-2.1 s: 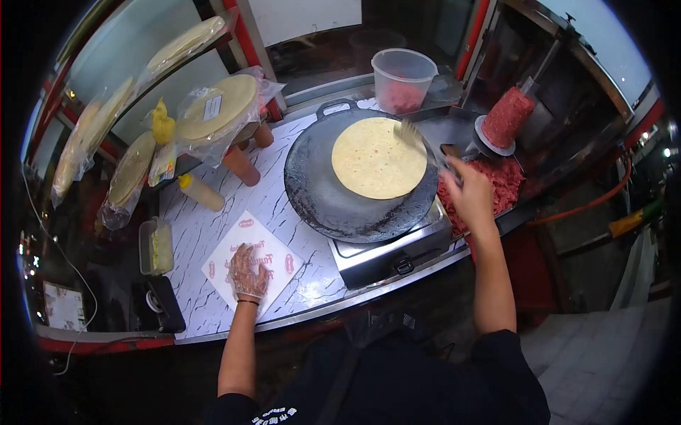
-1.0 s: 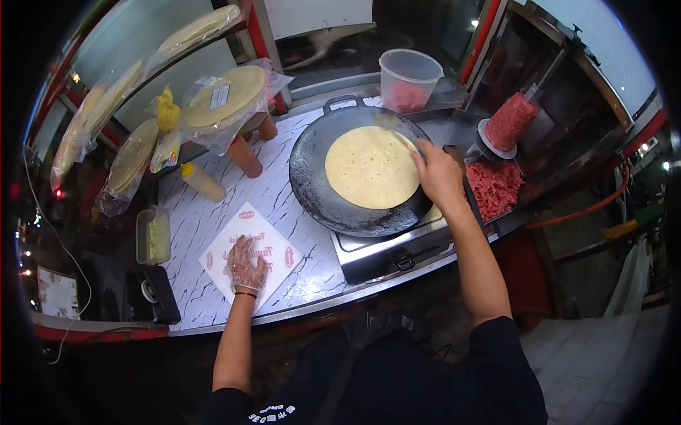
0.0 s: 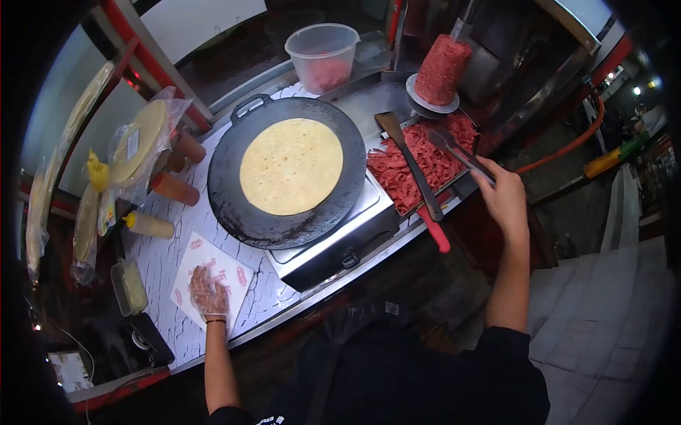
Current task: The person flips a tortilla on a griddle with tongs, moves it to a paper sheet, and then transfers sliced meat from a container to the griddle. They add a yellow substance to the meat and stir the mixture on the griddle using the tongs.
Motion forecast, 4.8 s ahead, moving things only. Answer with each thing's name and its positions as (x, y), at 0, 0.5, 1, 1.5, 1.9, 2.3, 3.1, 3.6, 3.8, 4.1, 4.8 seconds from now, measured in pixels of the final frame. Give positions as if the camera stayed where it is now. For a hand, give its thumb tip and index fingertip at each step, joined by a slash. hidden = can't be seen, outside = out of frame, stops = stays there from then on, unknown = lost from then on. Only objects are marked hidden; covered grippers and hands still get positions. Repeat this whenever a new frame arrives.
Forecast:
metal tongs: (461, 155) (471, 153) (480, 149) (488, 151) (483, 140) (474, 142) (474, 141) (464, 138) (457, 136) (456, 127) (482, 142)
right hand: (475, 169)/(480, 156) (481, 166)/(483, 156) (494, 161)/(495, 157) (500, 157)/(503, 152) (493, 140)/(496, 136) (487, 139)/(491, 139) (487, 139)/(491, 139) (474, 131)/(478, 126) (466, 128)/(467, 119) (464, 130)/(465, 121) (494, 143)/(498, 142)

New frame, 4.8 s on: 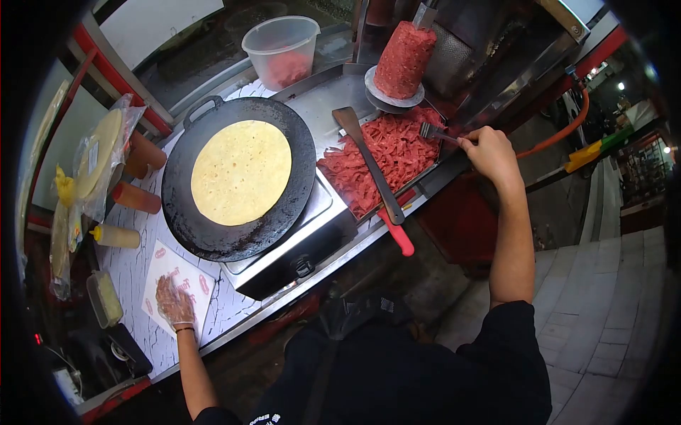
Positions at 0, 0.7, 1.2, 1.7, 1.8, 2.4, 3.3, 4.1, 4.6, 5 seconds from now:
metal tongs: (447, 137) (444, 136) (450, 138) (447, 144) (445, 145) (442, 147) (436, 144) (427, 152) (415, 151) (296, 194)
right hand: (461, 138)/(466, 137) (464, 139)/(465, 138) (464, 141)/(469, 140) (459, 140)/(465, 139) (458, 140)/(463, 141) (454, 142)/(461, 143) (445, 147)/(454, 141) (441, 157)/(447, 146) (430, 161)/(433, 148) (337, 204)/(325, 179)

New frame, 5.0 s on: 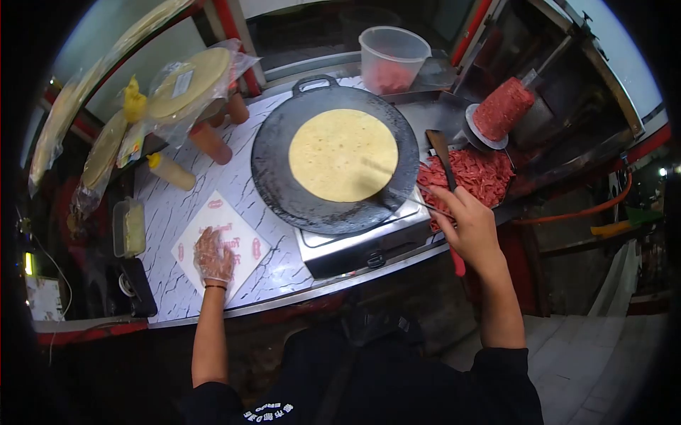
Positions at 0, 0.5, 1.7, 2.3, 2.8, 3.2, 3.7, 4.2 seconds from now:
metal tongs: (406, 191) (329, 157) (281, 189) (333, 272) (384, 270) (341, 205) (395, 189) (403, 184)
round tortilla: (343, 155) (332, 137) (285, 162) (285, 162) (285, 162) (294, 160) (308, 157) (335, 153)
right hand: (438, 211)/(437, 187) (365, 173)/(354, 159) (310, 203)/(294, 179) (379, 294)/(361, 261) (424, 305)/(418, 268) (360, 232)/(364, 206) (416, 219)/(421, 195) (426, 202)/(428, 180)

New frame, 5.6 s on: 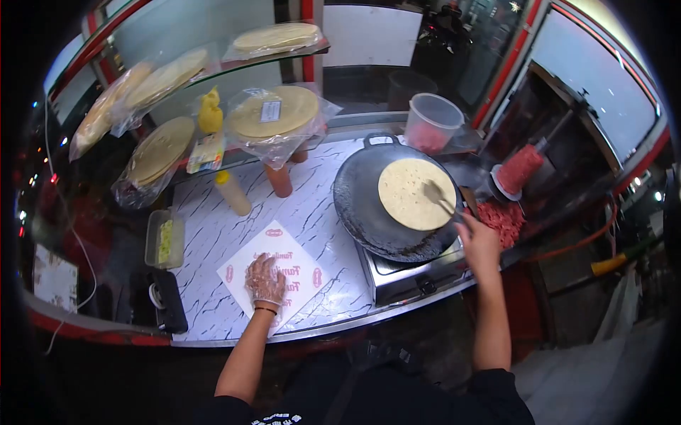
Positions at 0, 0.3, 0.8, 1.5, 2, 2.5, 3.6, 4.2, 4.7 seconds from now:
metal tongs: (448, 207) (450, 235) (450, 236) (435, 238) (439, 228) (450, 223) (430, 226) (450, 223) (455, 223)
round tortilla: (417, 193) (394, 213) (401, 203) (402, 207) (408, 207) (412, 208) (413, 193) stops
right hand: (457, 222)/(462, 212) (461, 244)/(464, 235) (458, 250)/(467, 242) (450, 257)/(455, 244) (453, 245)/(456, 234) (464, 234)/(466, 223) (444, 243)/(446, 230) (471, 238)/(471, 225) (474, 238)/(473, 223)

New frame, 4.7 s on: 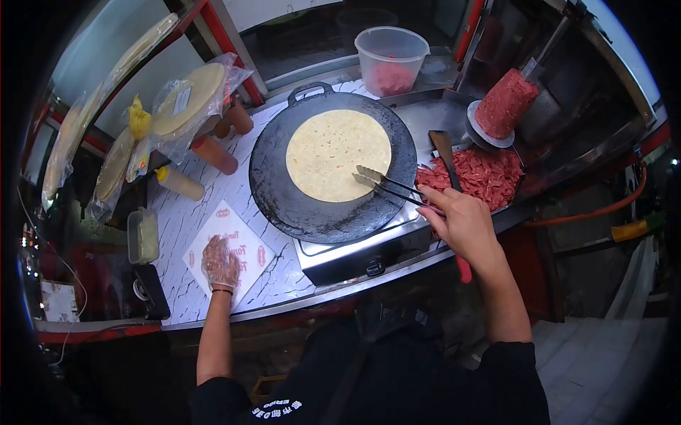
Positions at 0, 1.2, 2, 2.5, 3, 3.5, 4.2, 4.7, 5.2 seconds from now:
metal tongs: (394, 188) (383, 193) (330, 222) (320, 224) (322, 225) (354, 216) (420, 207) (384, 81) (385, 193)
round tortilla: (338, 155) (322, 159) (304, 167) (296, 170) (298, 169) (313, 165) (326, 160) (322, 129) (323, 158)
right hand: (423, 208)/(424, 185) (399, 219)/(408, 195) (337, 248)/(353, 236) (327, 250)/(344, 241) (326, 252)/(344, 242) (366, 241)/(384, 229) (462, 222)/(456, 203) (414, 109)/(419, 82) (418, 218)/(416, 194)

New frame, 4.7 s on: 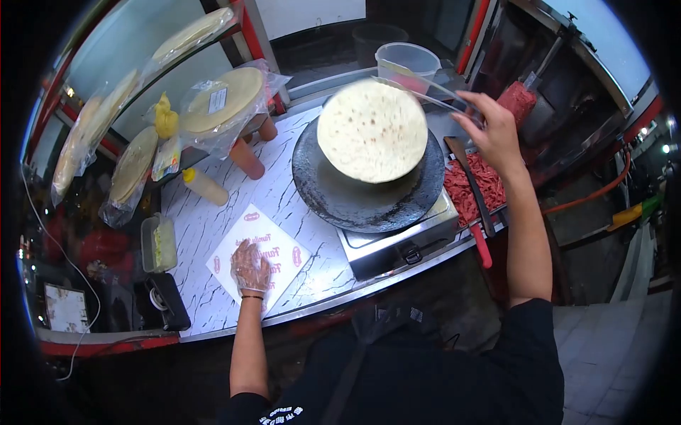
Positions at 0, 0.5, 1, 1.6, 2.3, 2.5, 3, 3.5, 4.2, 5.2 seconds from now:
metal tongs: (431, 92) (429, 184) (424, 200) (403, 205) (422, 182) (414, 162) (453, 170) (428, 104) (437, 168) (382, 187)
round tortilla: (372, 131) (365, 158) (365, 158) (364, 159) (372, 157) (375, 155) (375, 155) (377, 119) (373, 157) (367, 173)
right hand: (455, 115)/(458, 94) (457, 204)/(456, 183) (456, 229)/(461, 200) (421, 233)/(425, 209) (443, 202)/(446, 184) (434, 176)/(437, 162) (483, 184)/(479, 160) (449, 115)/(447, 96) (461, 187)/(460, 167) (413, 196)/(408, 179)

